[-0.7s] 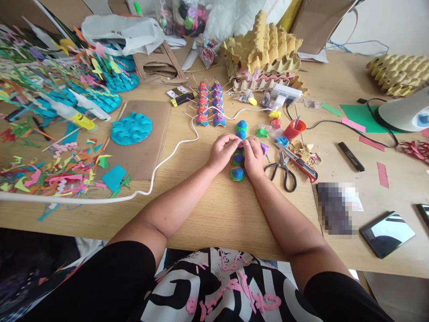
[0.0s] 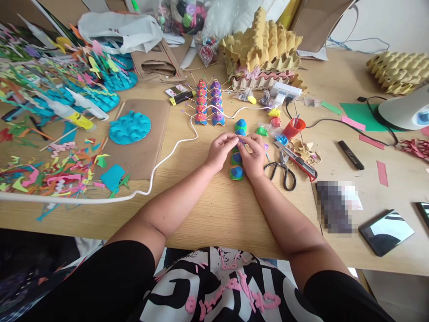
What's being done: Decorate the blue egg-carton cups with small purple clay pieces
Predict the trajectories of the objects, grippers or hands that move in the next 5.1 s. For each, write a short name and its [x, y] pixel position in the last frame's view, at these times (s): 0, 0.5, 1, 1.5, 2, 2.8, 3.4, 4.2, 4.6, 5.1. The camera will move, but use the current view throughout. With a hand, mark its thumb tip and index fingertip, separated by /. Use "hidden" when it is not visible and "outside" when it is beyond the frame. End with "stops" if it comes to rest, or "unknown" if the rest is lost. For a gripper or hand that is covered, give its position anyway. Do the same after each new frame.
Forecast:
right hand: [237, 141]/[234, 139] [237, 139]/[236, 141] [246, 137]/[238, 145] [243, 138]/[241, 137] [245, 136]/[242, 137] [246, 135]/[243, 137] [248, 134]/[244, 138] [252, 132]/[248, 139] [250, 133]/[251, 138] [260, 129]/[250, 143]

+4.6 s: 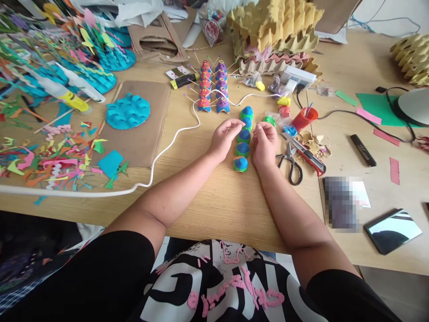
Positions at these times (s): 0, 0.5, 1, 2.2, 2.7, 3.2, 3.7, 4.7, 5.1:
left hand: [243, 124]/[242, 126] [242, 123]/[242, 126] [250, 128]/[248, 125] [245, 124]/[245, 123] [243, 125]/[244, 124] [244, 126]/[244, 125] stops
right hand: [258, 121]/[258, 127] [270, 117]/[257, 133] [254, 122]/[247, 136] [253, 126]/[245, 131] [252, 125]/[248, 130] [262, 121]/[249, 134] unknown

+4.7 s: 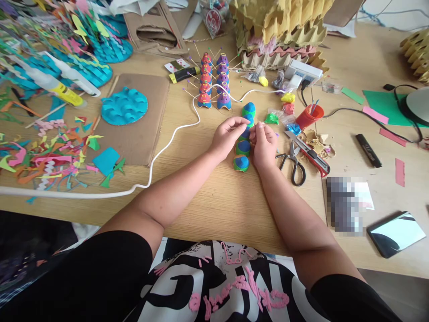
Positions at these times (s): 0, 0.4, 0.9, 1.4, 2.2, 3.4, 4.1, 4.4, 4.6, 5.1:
right hand: [260, 118]/[251, 131] [259, 119]/[251, 131] [255, 121]/[251, 134] [253, 122]/[250, 137] [257, 123]/[250, 137] [249, 122]/[248, 136] [249, 123]/[247, 135] [251, 122]/[248, 136] stops

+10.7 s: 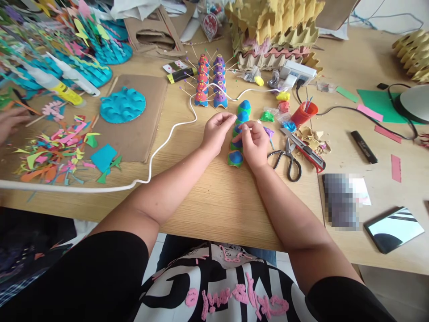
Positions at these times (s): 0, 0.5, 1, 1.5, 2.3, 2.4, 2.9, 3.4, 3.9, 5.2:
blue and green egg-carton strip: [239, 133] [244, 114] stops
small purple clay piece: [236, 117] [241, 122] [242, 129] [243, 129] [242, 131] [242, 131] [243, 130] [243, 130] [241, 126] [243, 120]
left hand: [237, 114]/[234, 117] [243, 119]/[238, 123] [245, 131]/[240, 131] [243, 133]/[240, 128] [241, 134]/[241, 129] [241, 134]/[241, 129] [242, 133]/[242, 128] [241, 135]/[241, 128] [240, 129]/[238, 124] [241, 122]/[242, 120]
right hand: [243, 122]/[239, 129] [249, 116]/[244, 125] stops

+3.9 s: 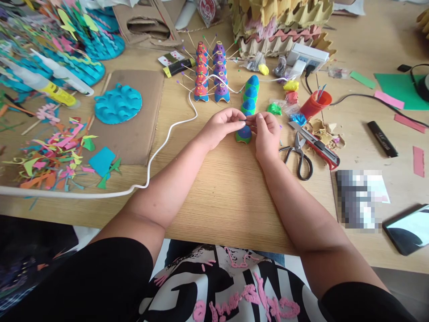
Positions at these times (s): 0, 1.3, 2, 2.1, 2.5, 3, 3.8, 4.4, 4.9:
left hand: [245, 125]/[242, 120] [246, 117]/[246, 115] [249, 120]/[251, 119] [249, 118]/[250, 117] [250, 119]/[249, 117] [247, 113]/[249, 111] [251, 115]/[249, 114] [252, 114]/[247, 120] [252, 114]/[247, 119]

